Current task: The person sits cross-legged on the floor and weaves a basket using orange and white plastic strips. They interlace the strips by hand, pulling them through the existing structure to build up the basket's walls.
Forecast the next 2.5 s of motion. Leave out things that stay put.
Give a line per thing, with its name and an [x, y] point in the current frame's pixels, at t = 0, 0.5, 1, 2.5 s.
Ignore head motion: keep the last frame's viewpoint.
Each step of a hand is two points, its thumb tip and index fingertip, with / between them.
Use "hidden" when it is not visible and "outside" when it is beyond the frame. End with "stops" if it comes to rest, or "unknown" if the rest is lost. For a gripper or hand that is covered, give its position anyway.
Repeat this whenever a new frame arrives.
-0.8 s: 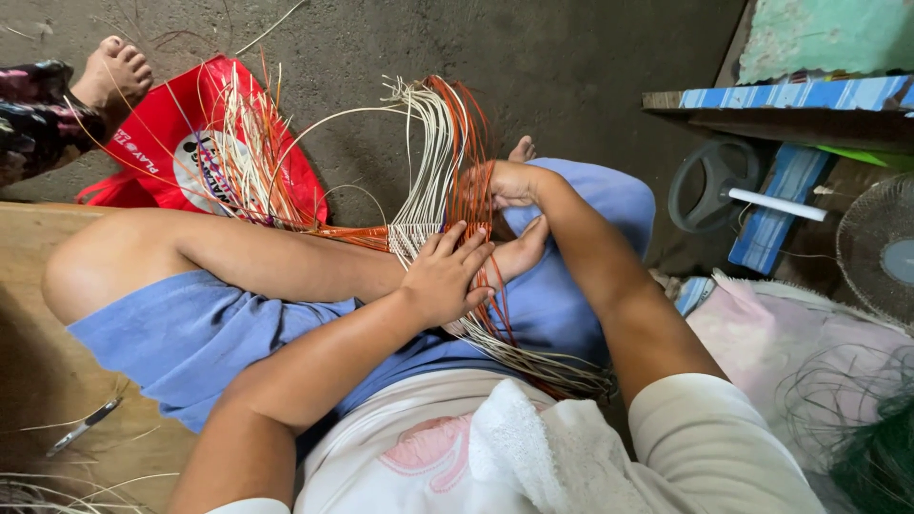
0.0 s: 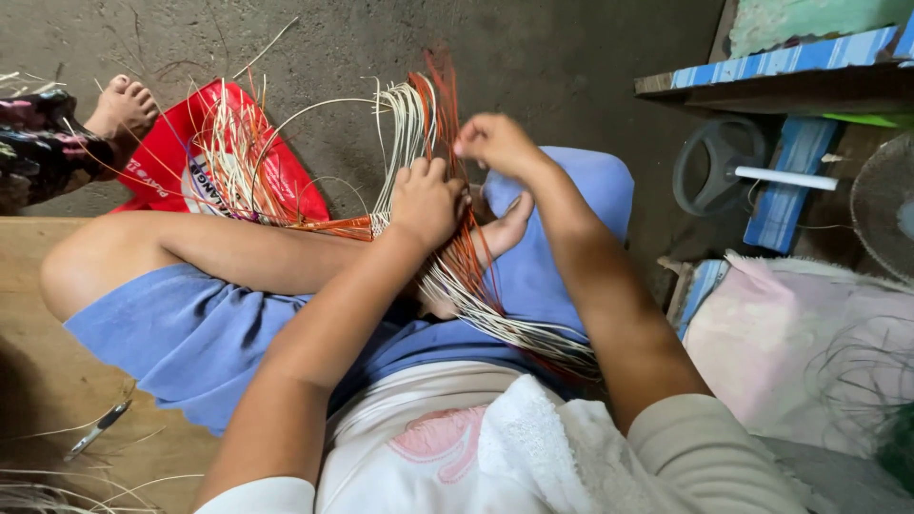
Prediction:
long orange plastic strip: [460, 143] [463, 134] [461, 193] [612, 189]
left hand: [464, 203]/[457, 191] [462, 190]/[450, 185] [450, 184]/[445, 185] [462, 214]/[463, 204]
right hand: [455, 150]/[458, 142] [463, 171]/[462, 172] [459, 196]/[458, 199] [519, 303]/[519, 304]

